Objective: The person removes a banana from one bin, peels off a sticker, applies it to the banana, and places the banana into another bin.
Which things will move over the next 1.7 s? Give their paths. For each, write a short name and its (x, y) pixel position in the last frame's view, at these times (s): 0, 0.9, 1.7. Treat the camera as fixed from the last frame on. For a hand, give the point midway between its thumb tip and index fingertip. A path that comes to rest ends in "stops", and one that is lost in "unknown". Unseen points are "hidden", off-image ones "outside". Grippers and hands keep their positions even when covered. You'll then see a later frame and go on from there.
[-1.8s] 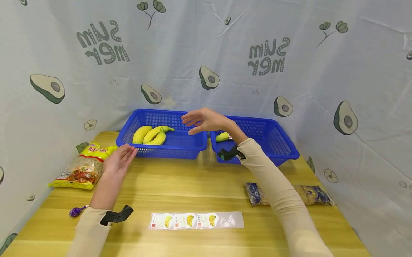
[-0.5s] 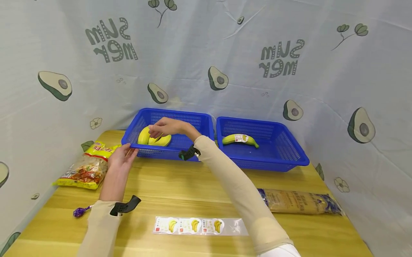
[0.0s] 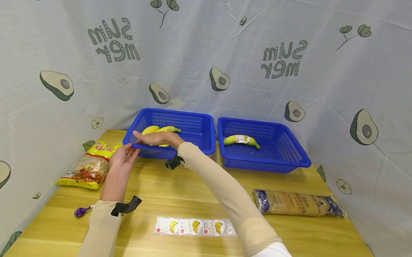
yellow banana with green tips: (164, 145) (189, 140) (186, 139)
right hand: (140, 139) (190, 130) (195, 138)

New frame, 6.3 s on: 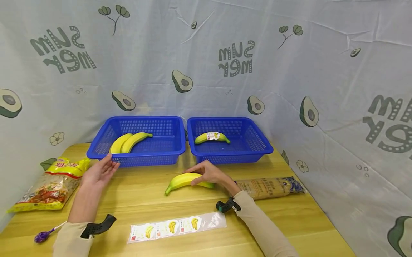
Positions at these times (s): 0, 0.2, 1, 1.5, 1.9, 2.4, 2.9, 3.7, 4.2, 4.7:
sticker backing strip: (178, 227) (178, 227) (178, 227) (179, 226) (177, 223) (180, 224) (179, 220) (180, 196) (181, 194) (183, 193)
banana label sticker: (190, 224) (190, 224) (190, 224) (190, 225) (188, 222) (191, 225) (189, 217) (192, 195) stops
left hand: (116, 155) (129, 159) (185, 205) (184, 230) (178, 227) (183, 223) (183, 222) (187, 195) (189, 193) (190, 192)
right hand: (195, 180) (195, 180) (195, 178) (197, 177) (195, 178) (193, 177) (193, 184) (192, 191) (195, 192) (199, 191)

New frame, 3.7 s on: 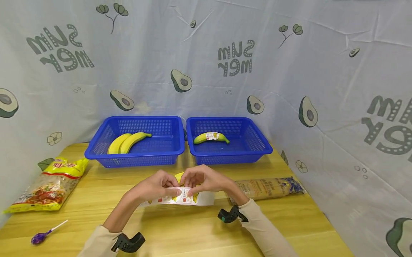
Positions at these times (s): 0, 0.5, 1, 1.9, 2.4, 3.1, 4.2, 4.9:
sticker backing strip: (179, 196) (180, 195) (181, 194) (184, 193) (183, 197) (184, 208) stops
banana label sticker: (191, 196) (192, 194) (192, 193) (194, 191) (195, 189) (196, 185) (188, 175) (189, 174)
left hand: (186, 196) (188, 194) (189, 192) (188, 193) (186, 197) (189, 206) (188, 176) (190, 176)
right hand: (191, 192) (194, 193) (199, 191) (203, 188) (206, 186) (207, 182) (201, 173) (203, 170)

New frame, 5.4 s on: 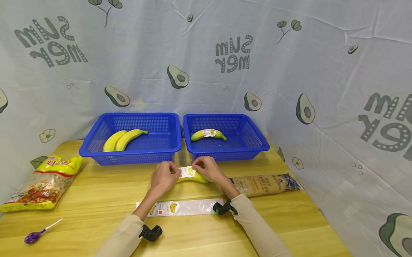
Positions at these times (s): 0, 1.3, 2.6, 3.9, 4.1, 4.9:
yellow banana with green tips: (187, 177) (185, 176) (187, 170) (206, 140) (207, 138) (209, 128)
banana label sticker: (187, 172) (186, 175) (186, 167) (208, 136) (209, 134) (210, 125)
left hand: (185, 173) (186, 180) (182, 176) (198, 160) (198, 158) (198, 151)
right hand: (200, 168) (194, 178) (204, 169) (229, 142) (230, 140) (228, 128)

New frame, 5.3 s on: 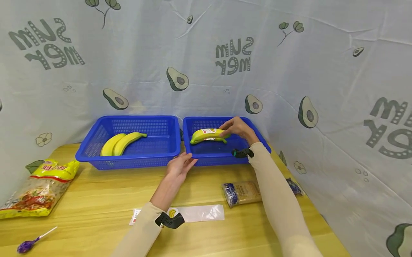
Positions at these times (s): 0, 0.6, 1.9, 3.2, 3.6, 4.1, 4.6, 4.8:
yellow banana with green tips: (208, 133) (209, 138) (211, 144) stops
banana label sticker: (209, 131) (210, 135) (212, 142) stops
left hand: (196, 154) (196, 154) (196, 154) (180, 162) (157, 162) (131, 158) (110, 157) (104, 157)
right hand: (227, 132) (228, 137) (229, 142) (228, 130) (220, 131) (199, 131) (175, 132) (167, 132)

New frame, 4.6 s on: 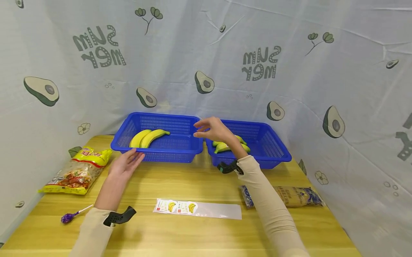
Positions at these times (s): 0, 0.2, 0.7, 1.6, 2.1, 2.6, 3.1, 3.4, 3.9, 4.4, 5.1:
yellow banana with green tips: (152, 136) (152, 136) (152, 136) (150, 136) (165, 143) (180, 143) (169, 143) (170, 144) (170, 144) (167, 142) (168, 136)
left hand: (140, 150) (135, 149) (122, 147) stops
right hand: (201, 131) (193, 130) (169, 129) (138, 133) (155, 138) (186, 140) (172, 138) (179, 136) (182, 142) (182, 141) (183, 133)

